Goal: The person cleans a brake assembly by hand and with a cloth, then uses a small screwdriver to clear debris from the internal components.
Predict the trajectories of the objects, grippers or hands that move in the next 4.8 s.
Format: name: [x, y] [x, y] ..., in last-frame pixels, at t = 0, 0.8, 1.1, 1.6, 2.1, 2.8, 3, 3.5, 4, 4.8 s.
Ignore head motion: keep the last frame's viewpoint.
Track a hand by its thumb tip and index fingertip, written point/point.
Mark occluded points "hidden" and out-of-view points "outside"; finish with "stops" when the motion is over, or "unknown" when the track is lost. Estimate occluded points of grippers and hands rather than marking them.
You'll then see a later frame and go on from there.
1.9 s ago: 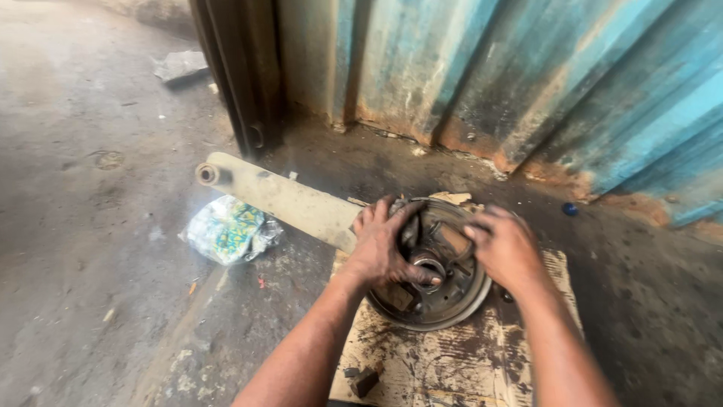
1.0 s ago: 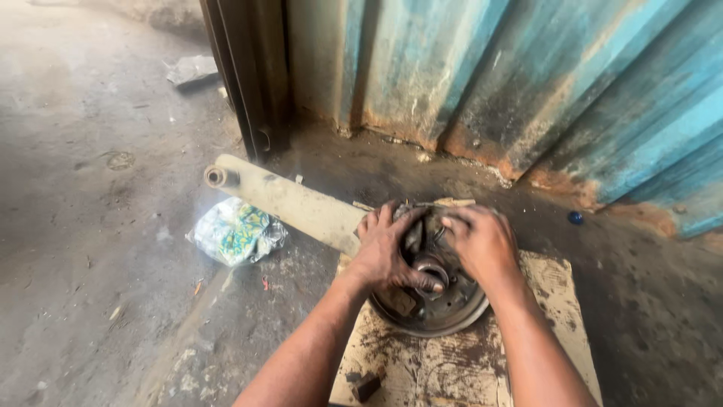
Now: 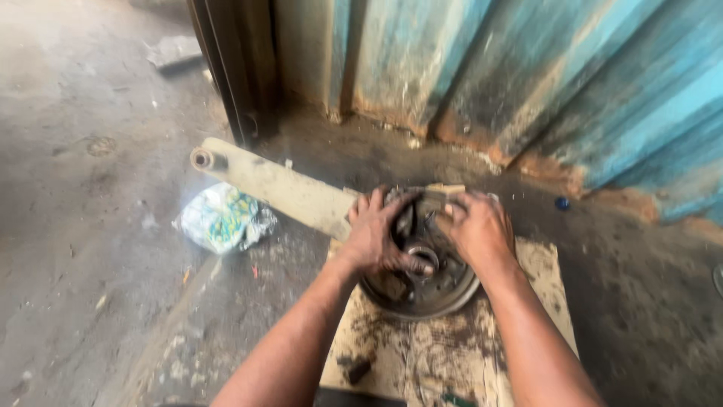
dirty grey-brown cloth: [403, 217] [401, 219] [402, 217] [402, 221] [404, 220] [400, 221] [402, 220] [445, 231] [401, 216] [377, 208]
small green-handled screwdriver: [453, 398] [453, 398] [453, 398] [453, 398] [453, 398] [453, 398] [453, 398] [453, 398] [453, 398] [502, 185]
reddish-brown sandpaper strip: hidden hidden hidden [457, 194] [456, 197] [466, 188] [439, 209] [430, 331] stops
left hand: [423, 280]/[415, 192] [422, 279]/[414, 195] [423, 280]/[416, 194] [422, 285]/[414, 196] [427, 283]/[418, 194] [421, 286]/[417, 199] [423, 285]/[415, 195] [425, 252]/[457, 215] [393, 203]/[412, 193] [376, 216]/[373, 187]
right hand: [445, 220]/[456, 205] [441, 226]/[455, 214] [442, 224]/[449, 213] [436, 204]/[448, 184] [456, 200]/[453, 192] [455, 190]/[454, 184] [452, 214]/[446, 209] [477, 270]/[487, 250] [507, 354]/[532, 361] [515, 181]/[510, 178]

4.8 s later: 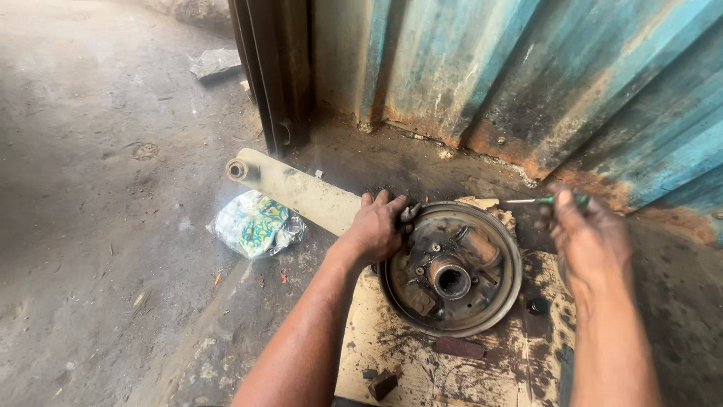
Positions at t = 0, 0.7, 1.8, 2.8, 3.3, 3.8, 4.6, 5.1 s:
small green-handled screwdriver: [544, 200] [501, 210] [514, 200] [514, 197] [474, 217] [521, 196] [490, 207] [464, 207]
left hand: [406, 225]/[403, 196] [399, 236]/[403, 198] [398, 233]/[405, 194] [396, 235]/[400, 197] [397, 237]/[402, 197] [402, 233]/[403, 201] [393, 238]/[402, 198] [406, 225]/[408, 197]
right hand: [558, 196]/[552, 193] [504, 196]/[514, 181] [527, 185]/[542, 170] [510, 183]/[528, 169] [483, 194]/[490, 184] [526, 179]/[525, 175] [500, 191]/[512, 179] [475, 208]/[478, 203]

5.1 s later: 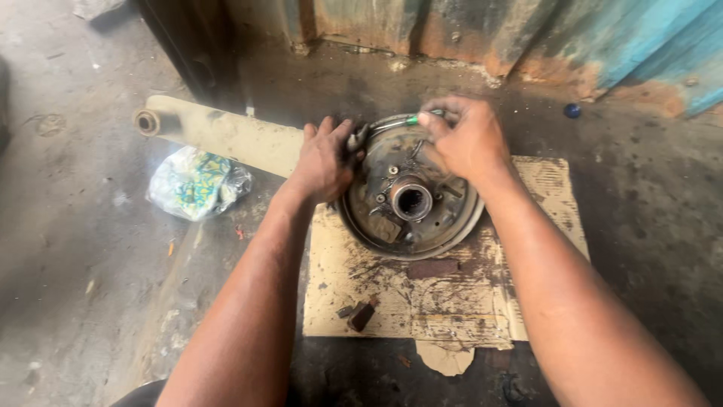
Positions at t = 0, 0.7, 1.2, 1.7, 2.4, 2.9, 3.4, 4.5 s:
small green-handled screwdriver: [411, 121] [466, 101] [493, 76] [475, 92] [438, 128] [439, 115] [390, 112] [447, 114]
left hand: [357, 155]/[354, 123] [356, 151]/[347, 114] [354, 156]/[348, 122] [352, 158]/[346, 119] [351, 161]/[355, 127] [349, 166]/[348, 126] [352, 174]/[350, 126] [347, 168]/[350, 122]
right hand: [426, 121]/[430, 115] [482, 70]/[484, 68] [502, 68]/[504, 60] [478, 73]/[489, 62] [451, 102]/[461, 90] [445, 89]/[447, 80] [381, 92]/[384, 82] [464, 95]/[471, 78]

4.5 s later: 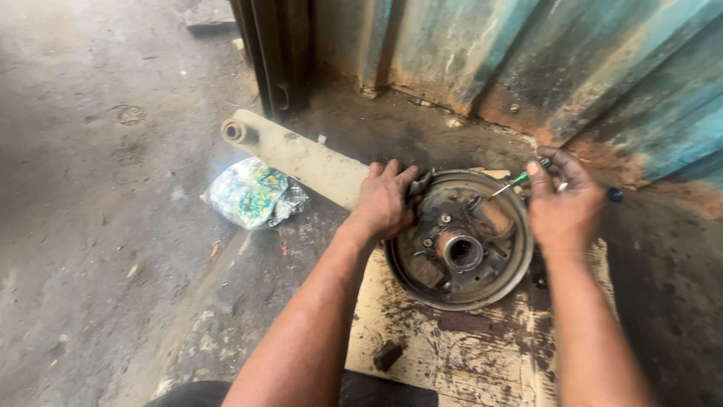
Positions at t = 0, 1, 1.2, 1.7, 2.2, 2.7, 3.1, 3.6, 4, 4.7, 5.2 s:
dirty grey-brown cloth: [417, 188] [419, 191] [425, 188] [420, 187] [423, 187] [420, 189] [424, 189] [420, 190] [420, 192] [420, 192] [485, 192]
small green-handled screwdriver: [517, 181] [509, 196] [513, 186] [535, 158] [554, 258] [528, 247] [565, 211] [521, 186] [504, 194] [551, 224] [554, 239]
left hand: [408, 210]/[418, 169] [405, 210]/[416, 170] [406, 212]/[418, 171] [406, 216]/[416, 171] [410, 212]/[421, 170] [409, 211]/[418, 170] [409, 212]/[420, 169] [408, 210]/[423, 170] [406, 215]/[415, 170] [405, 213]/[415, 171] [488, 244]/[498, 183]
right hand: [538, 167]/[548, 154] [517, 181]/[521, 180] [509, 185]/[513, 176] [517, 162]/[516, 159] [542, 252]/[550, 252] [524, 242]/[532, 247] [557, 207]/[555, 202] [512, 189]/[521, 176] [494, 208]/[500, 176] [539, 207]/[557, 200] [551, 228]/[568, 229]

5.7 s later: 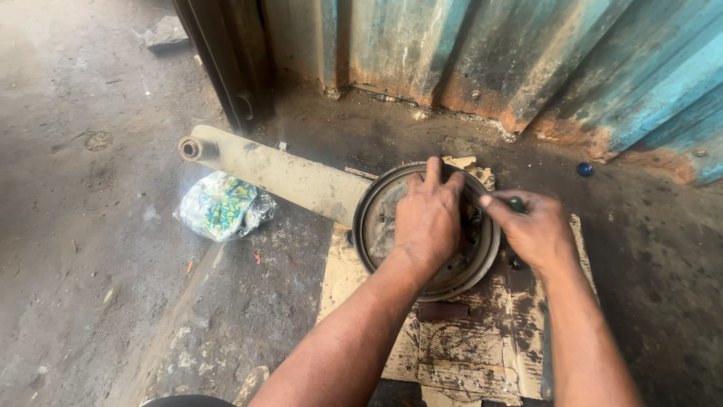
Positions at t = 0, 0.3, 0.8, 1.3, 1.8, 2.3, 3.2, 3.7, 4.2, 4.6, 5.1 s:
dirty grey-brown cloth: hidden hidden hidden [455, 211] [445, 212] [447, 209] [448, 212] [421, 197] [416, 230] [402, 180] [514, 308]
small green-handled screwdriver: [505, 206] [492, 198] [492, 232] [490, 235] [480, 231] [487, 234] [481, 229] [490, 226] stops
left hand: [445, 211]/[458, 180] [448, 212]/[458, 184] [440, 211]/[460, 177] [449, 221]/[453, 173] [442, 227]/[457, 183] [446, 230]/[458, 173] [440, 231]/[454, 173] [440, 201]/[434, 169] [439, 193]/[443, 185] [408, 190]/[422, 176] [486, 318]/[510, 320]
right hand: [486, 205]/[492, 199] [483, 209]/[492, 201] [479, 243]/[480, 239] [471, 239]/[474, 230] [472, 233]/[478, 229] [479, 240]/[488, 226] [482, 222]/[481, 237] [481, 231]/[491, 223] [483, 227]/[482, 230] stops

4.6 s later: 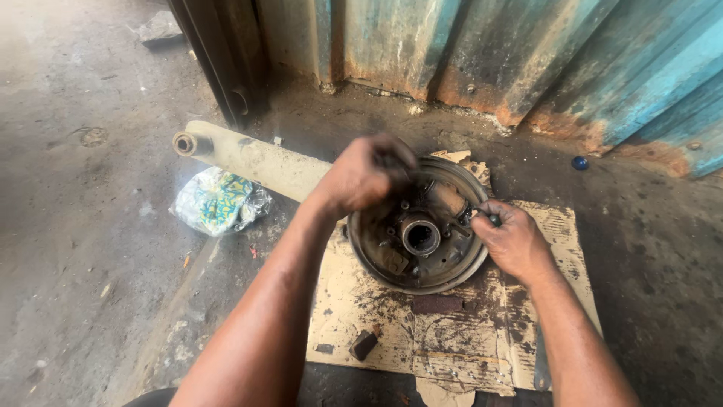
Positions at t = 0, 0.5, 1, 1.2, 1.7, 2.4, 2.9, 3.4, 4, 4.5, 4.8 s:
dirty grey-brown cloth: [395, 175] [506, 300] [515, 304] [512, 303] [458, 297] [407, 249] [410, 247] [402, 191] [474, 177] [468, 197] [506, 188]
small green-handled screwdriver: [487, 216] [487, 217] [488, 215] [488, 215] [485, 214] [488, 221] [493, 234] hidden hidden hidden hidden
small black brake cylinder piston: [467, 216] [467, 216] [467, 216] [467, 216] [467, 217] [467, 219] [471, 230] [542, 252] [545, 252] [548, 251] hidden
left hand: [401, 185]/[415, 172] [479, 310]/[503, 312] [492, 313]/[512, 311] [493, 314]/[513, 311] [488, 280]/[505, 270] [440, 211]/[451, 195] [448, 209]/[457, 206] [391, 149]/[392, 132] [475, 168]/[442, 161] [490, 177]/[460, 107] [495, 202]/[512, 146]
right hand: [477, 222]/[478, 224] [475, 222]/[476, 228] [476, 221]/[476, 229] [476, 221]/[476, 228] [481, 217]/[476, 225] [474, 225]/[469, 229] [494, 240]/[488, 244] [536, 247]/[571, 225] [476, 210]/[529, 156] [481, 196]/[467, 195] [577, 175]/[487, 173]

